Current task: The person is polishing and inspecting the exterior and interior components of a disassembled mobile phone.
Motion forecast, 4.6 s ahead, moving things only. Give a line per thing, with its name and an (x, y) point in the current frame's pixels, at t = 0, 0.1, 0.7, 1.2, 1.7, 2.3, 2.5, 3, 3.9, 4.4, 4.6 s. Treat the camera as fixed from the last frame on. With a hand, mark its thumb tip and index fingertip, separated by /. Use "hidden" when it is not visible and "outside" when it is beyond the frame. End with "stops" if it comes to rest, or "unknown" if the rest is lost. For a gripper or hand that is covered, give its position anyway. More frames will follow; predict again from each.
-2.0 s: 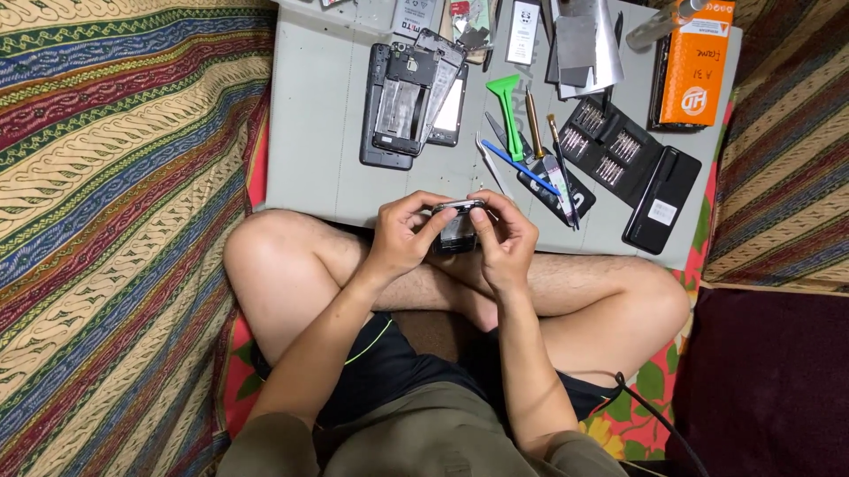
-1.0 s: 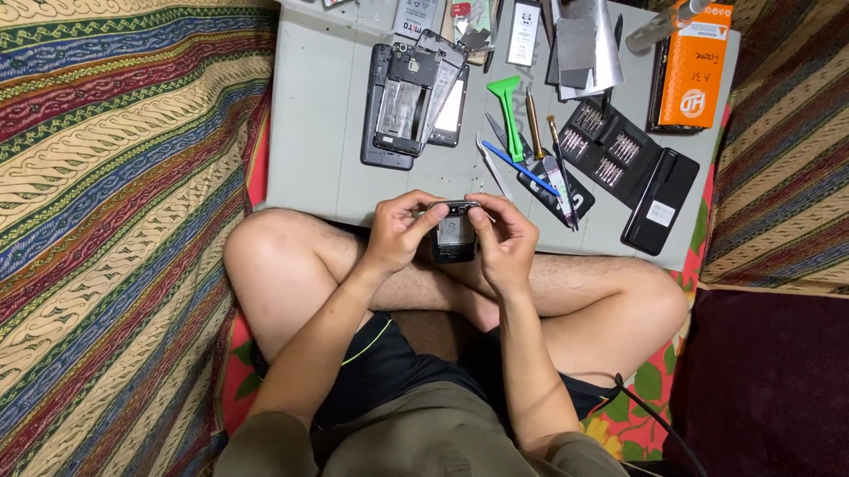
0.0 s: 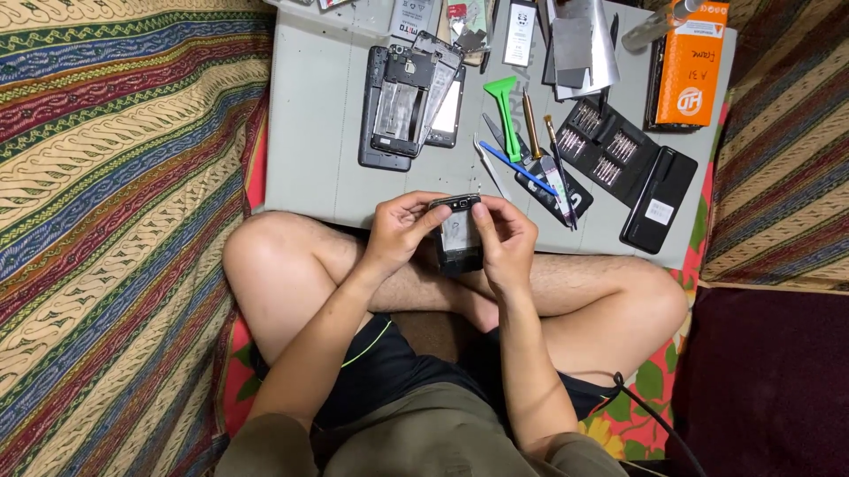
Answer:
opened smartphone body: (458, 233) (460, 233) (460, 221) (454, 229) (449, 226) (440, 224) (430, 223) (437, 226) stops
black plastic phone midframe: (459, 237) (460, 237) (460, 223) (456, 232) (452, 228) (457, 229) (463, 229) (467, 268) (453, 289) (492, 279) (488, 277)
left hand: (450, 210)/(453, 198) (450, 213)/(453, 202) (447, 213)/(451, 194) (441, 206)/(457, 187) (429, 199)/(456, 178) (399, 185)/(446, 166) (418, 186)/(435, 165) (417, 191)/(439, 175) (449, 213)/(454, 195) (459, 221)/(462, 202) (459, 223)/(463, 206)
right hand: (477, 206)/(471, 202) (478, 205)/(471, 201) (470, 210)/(481, 191) (474, 205)/(482, 196) (475, 205)/(481, 196) (483, 205)/(487, 196) (493, 209)/(497, 201) (496, 267)/(501, 252) (446, 258)/(440, 252) (474, 217)/(467, 196) (462, 216)/(456, 203)

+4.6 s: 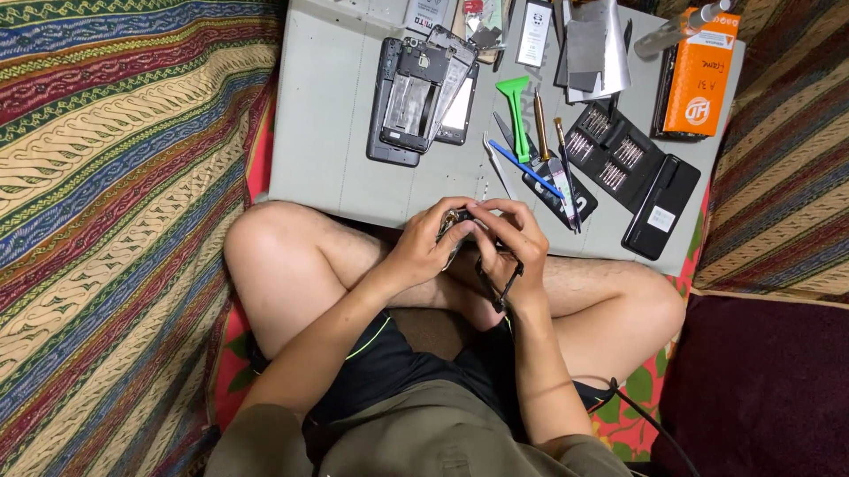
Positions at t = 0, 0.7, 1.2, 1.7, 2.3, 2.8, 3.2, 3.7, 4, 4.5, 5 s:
opened smartphone body: (454, 227) (453, 230) (452, 238) (452, 243) (452, 248) (442, 236) (441, 235) (443, 233) (440, 235) (442, 237) (448, 239)
black plastic phone midframe: (499, 280) (496, 276) (510, 266) (516, 263) (525, 261) (515, 262) (490, 254) (450, 236) (441, 238) (442, 240) (448, 241)
left hand: (470, 223)/(475, 207) (471, 227)/(476, 210) (470, 226)/(477, 224) (472, 227)/(488, 203) (471, 225)/(487, 197) (443, 196)/(461, 171) (442, 197)/(464, 184) (417, 187)/(455, 175) (400, 184)/(463, 177) (412, 193)/(465, 184) (426, 200)/(469, 187)
right hand: (475, 217)/(469, 204) (467, 218)/(467, 209) (466, 222)/(473, 210) (467, 229)/(474, 215) (476, 225)/(477, 213) (500, 246)/(514, 222) (511, 254)/(507, 244) (474, 241)/(481, 217) (463, 243)/(472, 215) (462, 241)/(470, 217) (468, 231)/(475, 216)

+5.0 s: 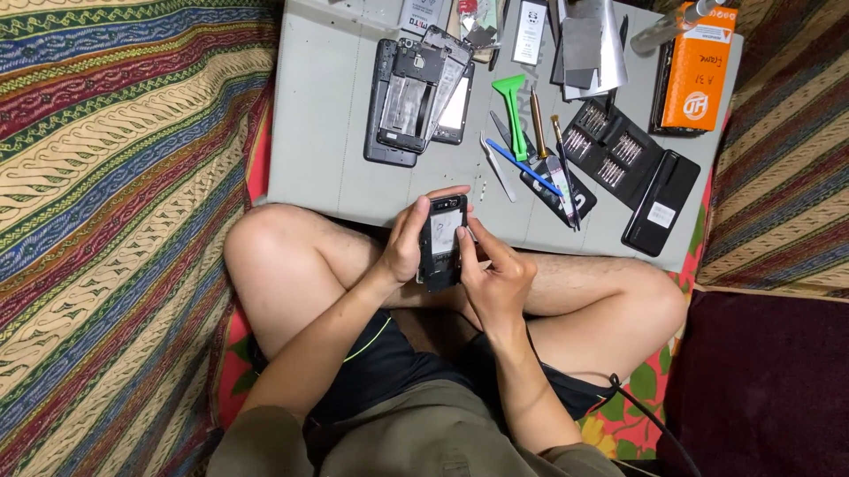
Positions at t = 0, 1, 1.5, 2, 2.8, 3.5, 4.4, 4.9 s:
left hand: (422, 200)/(465, 188) (421, 196)/(457, 199) (444, 207)/(459, 190) (443, 208)/(453, 183) (450, 213)/(458, 194) (450, 221)/(461, 203) (444, 205)/(458, 190) (447, 210)/(460, 194)
right hand: (464, 230)/(470, 216) (466, 216)/(477, 198) (475, 212)/(483, 196) (470, 217)/(487, 194) (478, 219)/(488, 200) (482, 219)/(485, 208) (470, 223)/(492, 198) (484, 215)/(490, 203)

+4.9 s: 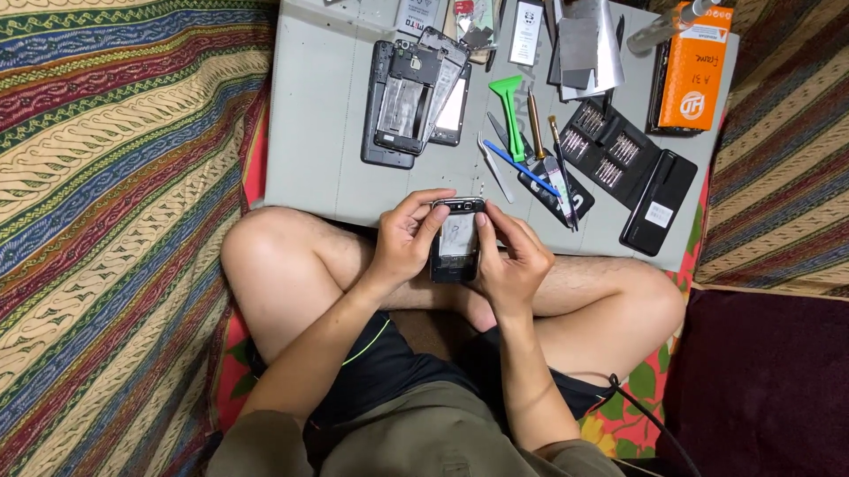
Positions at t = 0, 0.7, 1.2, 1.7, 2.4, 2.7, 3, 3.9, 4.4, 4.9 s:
opened smartphone body: (456, 237) (452, 221) (474, 202) (478, 195) (488, 208) (499, 221) (500, 223) (505, 233) (497, 230) (497, 239)
black plastic phone midframe: (456, 240) (452, 224) (474, 205) (478, 198) (488, 210) (499, 224) (500, 226) (505, 234) (497, 232) (497, 240)
left hand: (445, 210)/(458, 193) (428, 191)/(435, 165) (446, 211)/(456, 197) (451, 213)/(458, 198) (459, 225)/(463, 202) (468, 234)/(475, 210) (468, 234)/(479, 211) (471, 237)/(486, 219) (471, 236)/(481, 215) (467, 238)/(477, 224)
right hand: (482, 214)/(489, 203) (464, 251)/(464, 238) (474, 248)/(484, 216) (477, 233)/(488, 209) (474, 224)/(493, 204) (477, 223)/(493, 202) (481, 223)/(490, 206) (518, 222)/(521, 211) (533, 209)/(534, 197) (493, 237)/(516, 215)

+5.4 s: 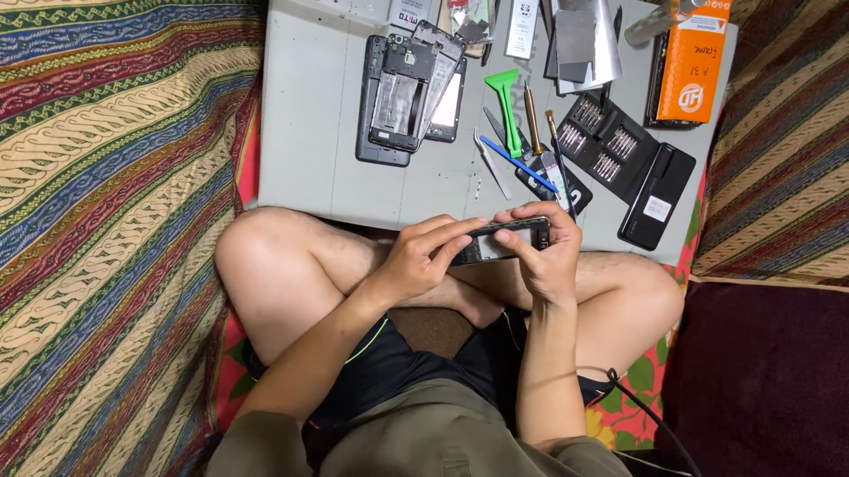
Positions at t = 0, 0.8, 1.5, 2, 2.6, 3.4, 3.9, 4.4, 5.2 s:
opened smartphone body: (496, 241) (498, 233) (477, 249) (477, 211) (463, 182) (474, 166) (484, 177) (484, 180) (470, 201)
black plastic phone midframe: (496, 242) (498, 233) (477, 249) (477, 211) (463, 182) (474, 166) (484, 177) (484, 180) (470, 201)
left hand: (468, 236)/(488, 218) (459, 229)/(468, 209) (457, 227)/(470, 219) (425, 194)/(438, 180) (410, 186)/(413, 168) (427, 193)/(422, 171) (436, 202)/(433, 181) (447, 218)/(438, 194) (447, 216)/(452, 198)
right hand: (493, 233)/(516, 216) (513, 216)/(533, 209) (474, 240)/(479, 232) (574, 242)/(582, 220) (489, 476)/(466, 470) (502, 202)/(511, 179) (495, 203)/(496, 195) (499, 202)/(503, 190) (485, 217)/(489, 195)

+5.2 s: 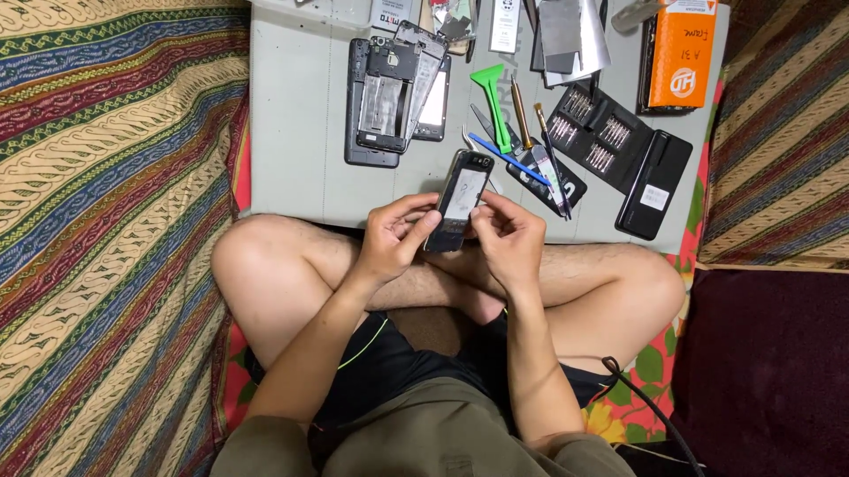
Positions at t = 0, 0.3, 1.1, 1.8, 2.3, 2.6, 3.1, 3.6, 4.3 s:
opened smartphone body: (460, 200) (456, 198) (453, 201) (447, 201) (447, 207) (446, 207) (457, 214) (480, 202) (458, 173)
black plastic phone midframe: (460, 200) (456, 198) (453, 201) (447, 201) (447, 207) (446, 207) (457, 214) (480, 202) (458, 173)
left hand: (437, 216)/(441, 198) (431, 211)/(433, 197) (427, 203)/(428, 190) (423, 203)/(424, 194) (421, 204)/(428, 201) (421, 205)/(427, 203) (433, 216)/(434, 208) (430, 214)/(448, 206) (414, 196)/(421, 182)
right hand: (477, 216)/(480, 193) (465, 212)/(472, 196) (454, 212)/(462, 189) (469, 216)/(474, 194) (472, 221)/(475, 198) (473, 221)/(474, 200) (494, 202)/(491, 186) (533, 191)/(526, 188) (535, 195)/(529, 181)

